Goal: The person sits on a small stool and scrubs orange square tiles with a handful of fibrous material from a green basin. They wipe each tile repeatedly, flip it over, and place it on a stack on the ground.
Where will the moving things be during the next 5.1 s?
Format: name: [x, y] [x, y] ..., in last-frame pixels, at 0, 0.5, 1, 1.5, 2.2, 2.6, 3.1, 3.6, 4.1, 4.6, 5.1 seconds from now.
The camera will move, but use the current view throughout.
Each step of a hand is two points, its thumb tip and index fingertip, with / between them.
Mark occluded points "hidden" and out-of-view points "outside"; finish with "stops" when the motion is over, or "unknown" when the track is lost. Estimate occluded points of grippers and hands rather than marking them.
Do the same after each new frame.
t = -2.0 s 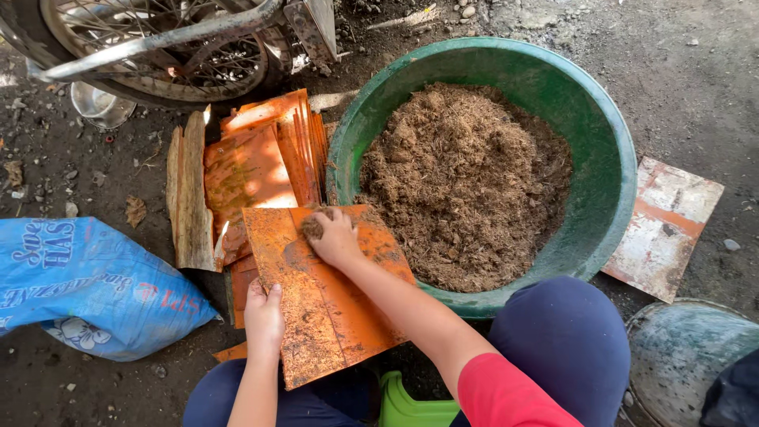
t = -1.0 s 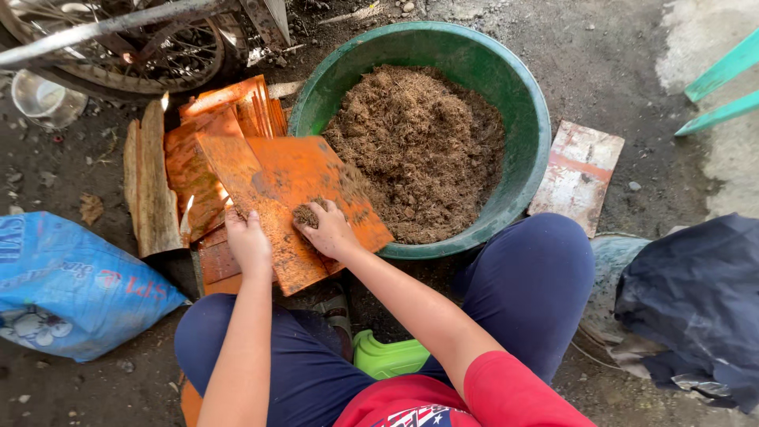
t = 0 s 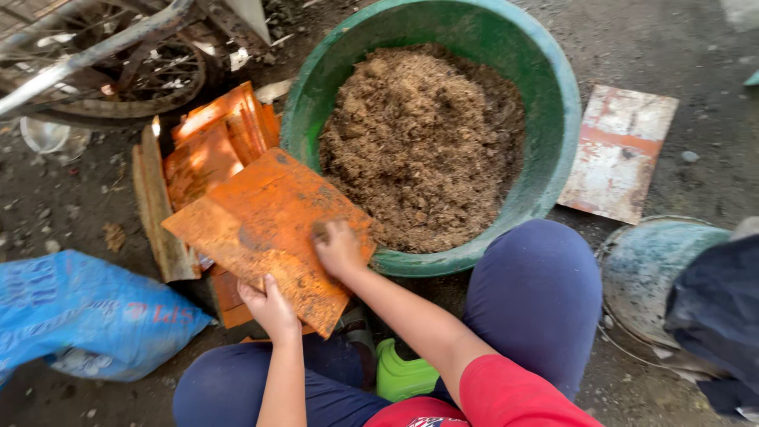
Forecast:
large orange square tile: [275, 235] [282, 230] [282, 229] [286, 225] [299, 209] [337, 189] [345, 187] stops
handful of brown fibre: [321, 231] [375, 212] [314, 188] [368, 218] [312, 233] [349, 221] [369, 203] [389, 183] [282, 179] [357, 223] [378, 200]
left hand: [267, 275]/[245, 269] [277, 266]/[252, 263] [275, 268]/[251, 260] [281, 259]/[257, 256] [271, 242]/[274, 233] [317, 235]/[313, 228] [360, 260]/[352, 256] [381, 260]/[369, 250] [380, 261]/[374, 253] [374, 257]/[372, 249] [342, 255]/[352, 251]
right hand: [315, 239]/[322, 227] [363, 212]/[372, 201] [310, 188]/[316, 178] [364, 218]/[372, 208] [305, 240]/[312, 219] [357, 237]/[352, 217] [431, 234]/[445, 202] [393, 197]/[385, 178] [278, 188]/[281, 175] [372, 232]/[357, 229] [379, 210]/[372, 204]

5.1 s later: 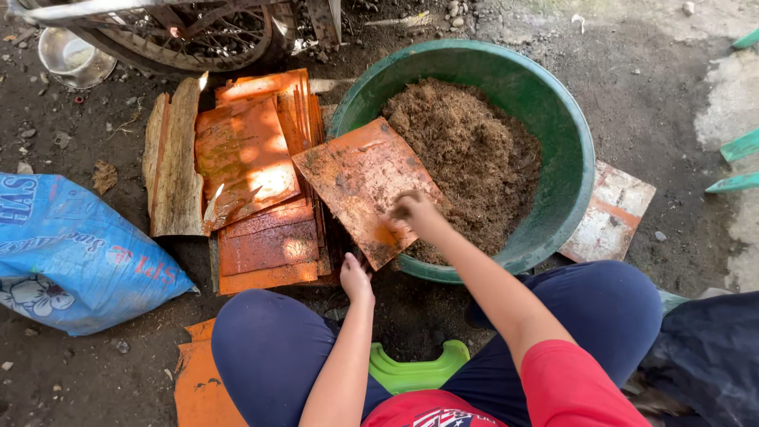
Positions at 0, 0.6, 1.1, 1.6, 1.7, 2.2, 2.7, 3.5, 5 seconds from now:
large orange square tile: [372, 190] [370, 187] [371, 186] [369, 194] [369, 194] [377, 152] [336, 101] [320, 161] [216, 418]
handful of brown fibre: [401, 209] [414, 234] [385, 231] [444, 203] [461, 214] hidden hidden hidden hidden
left hand: [350, 252]/[357, 252] [351, 244]/[358, 243] [363, 237]/[357, 238] [361, 241]/[358, 240] [360, 242]/[352, 243] [362, 177]/[356, 175] [291, 124]/[284, 117] [280, 154]/[268, 151] [228, 319]/[198, 324]
right hand: [399, 218]/[393, 211] [429, 251]/[411, 249] [387, 249]/[377, 234] [441, 216]/[432, 207] [455, 224]/[449, 211] [459, 182]/[456, 162] [475, 171]/[476, 148] [470, 172]/[472, 150] [470, 202]/[470, 185]

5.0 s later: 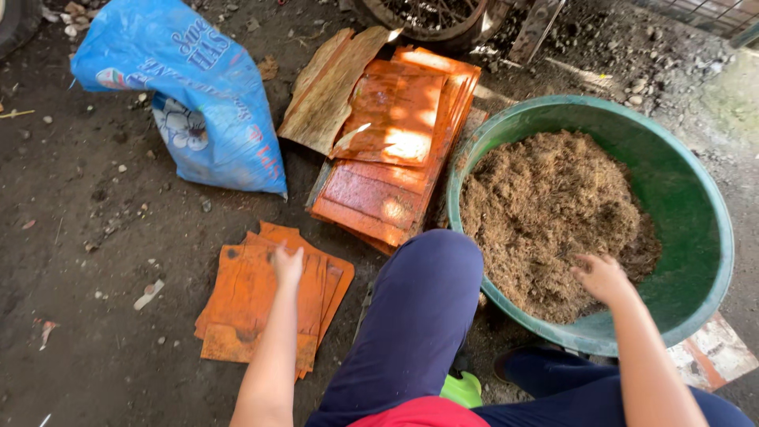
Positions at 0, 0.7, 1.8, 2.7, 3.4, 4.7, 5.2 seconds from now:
small glossy orange square tile: [394, 114] [394, 114] [477, 208] [491, 157] [456, 148] [465, 230] [466, 228]
handful of brown fibre: hidden hidden hidden hidden hidden [479, 213] [496, 248]
left hand: [305, 238]/[281, 228] [417, 170]/[415, 151] [454, 244]/[472, 236] [486, 165]/[482, 163] [450, 133]/[452, 128] [439, 223]/[437, 219] [445, 225]/[439, 214]
right hand: [567, 267]/[574, 253] [494, 273]/[495, 269] [491, 243]/[490, 239] [518, 227]/[516, 221] [503, 254]/[507, 251] [473, 230]/[483, 206] [487, 251]/[499, 245]

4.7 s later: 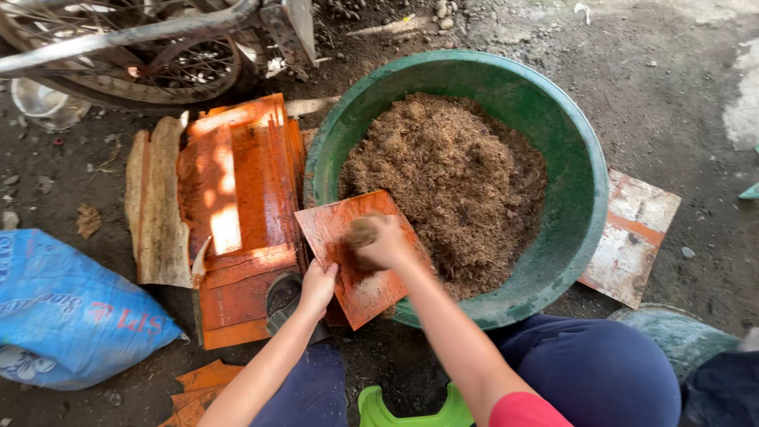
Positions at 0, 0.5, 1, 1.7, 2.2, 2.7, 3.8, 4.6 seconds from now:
small glossy orange square tile: [362, 255] [358, 257] [357, 261] [366, 258] [359, 247] [359, 244] [361, 242] [343, 266]
handful of brown fibre: [361, 234] [407, 243] [358, 195] [330, 209] [402, 255] [382, 267] [386, 281] [337, 242]
left hand: [336, 263]/[334, 258] [339, 265]/[330, 256] [343, 264]/[325, 251] [347, 262]/[336, 254] [340, 278]/[334, 266] [341, 278]/[333, 265] [345, 272]/[335, 263] [314, 291]/[310, 279]
right hand: [365, 255]/[361, 224] [400, 252]/[409, 237] [363, 209]/[362, 187] [339, 226]/[336, 203] [396, 251]/[406, 243] [383, 268]/[392, 250] [385, 300]/[381, 280] [336, 255]/[332, 238]

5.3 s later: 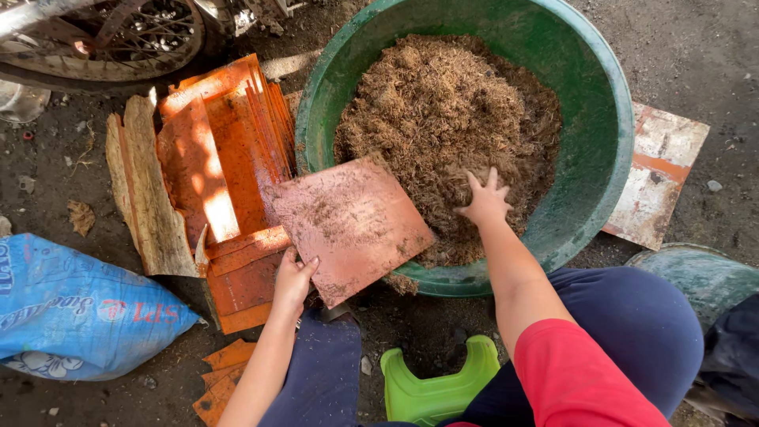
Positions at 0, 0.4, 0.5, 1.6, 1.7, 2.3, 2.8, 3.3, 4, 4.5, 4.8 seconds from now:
small glossy orange square tile: [351, 225] [350, 210] [349, 211] [345, 220] [345, 221] [362, 206] [366, 205] [372, 202] stops
handful of brown fibre: [400, 198] [427, 192] [380, 196] [309, 176] [329, 152] [417, 198] [332, 220] [467, 203] [377, 216] [305, 163] [360, 202]
left hand: [317, 260]/[307, 244] [330, 245]/[315, 233] [330, 246]/[317, 235] [331, 256]/[309, 247] [332, 252]/[308, 242] [338, 238]/[325, 229] [344, 258]/[335, 251] [348, 256]/[333, 245] [355, 259]/[340, 242] stops
right hand: [458, 212]/[469, 176] [428, 199]/[434, 174] [380, 202]/[385, 177] [313, 186]/[298, 178] [330, 164]/[324, 160] [416, 196]/[419, 177] [326, 220]/[323, 192] [462, 221]/[462, 196] [363, 238]/[357, 215] [304, 177]/[293, 159] [356, 218]/[346, 200]

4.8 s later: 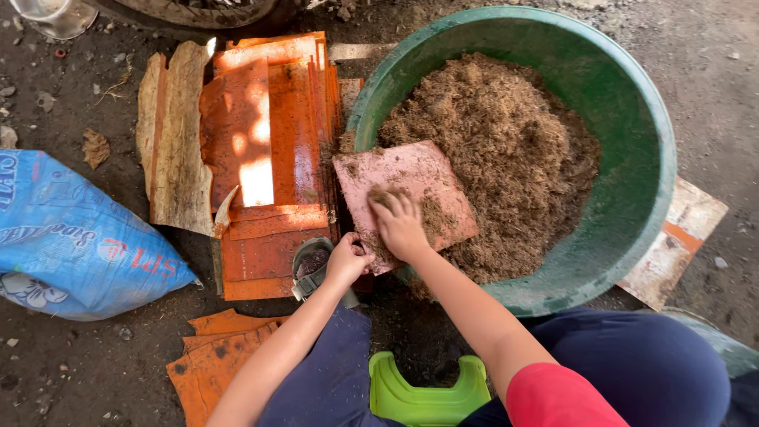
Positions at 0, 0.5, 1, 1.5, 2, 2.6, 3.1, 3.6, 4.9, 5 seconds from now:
small glossy orange square tile: [404, 204] [403, 202] [401, 201] [436, 185] [439, 117] [371, 211] [373, 218] [375, 214] [387, 213] [387, 213]
handful of brown fibre: [389, 202] [494, 236] hidden hidden hidden [426, 217] [421, 201] [430, 228] [422, 201] [398, 204]
left hand: [373, 256]/[357, 235] [350, 238]/[327, 207] [353, 235]/[375, 220] [419, 183]/[429, 180] [402, 122]/[389, 110] [344, 228]/[346, 215] [349, 238]/[340, 230] [349, 239]/[334, 230] [376, 234]/[364, 207] [376, 236]/[368, 208]
right hand: [381, 216]/[374, 197] [477, 248]/[491, 223] [462, 261]/[468, 237] [460, 266]/[462, 241] [433, 264]/[448, 239] [418, 225]/[422, 210] [415, 209]/[414, 199] [413, 233]/[417, 225] [413, 207]/[413, 190] [385, 205]/[392, 186]

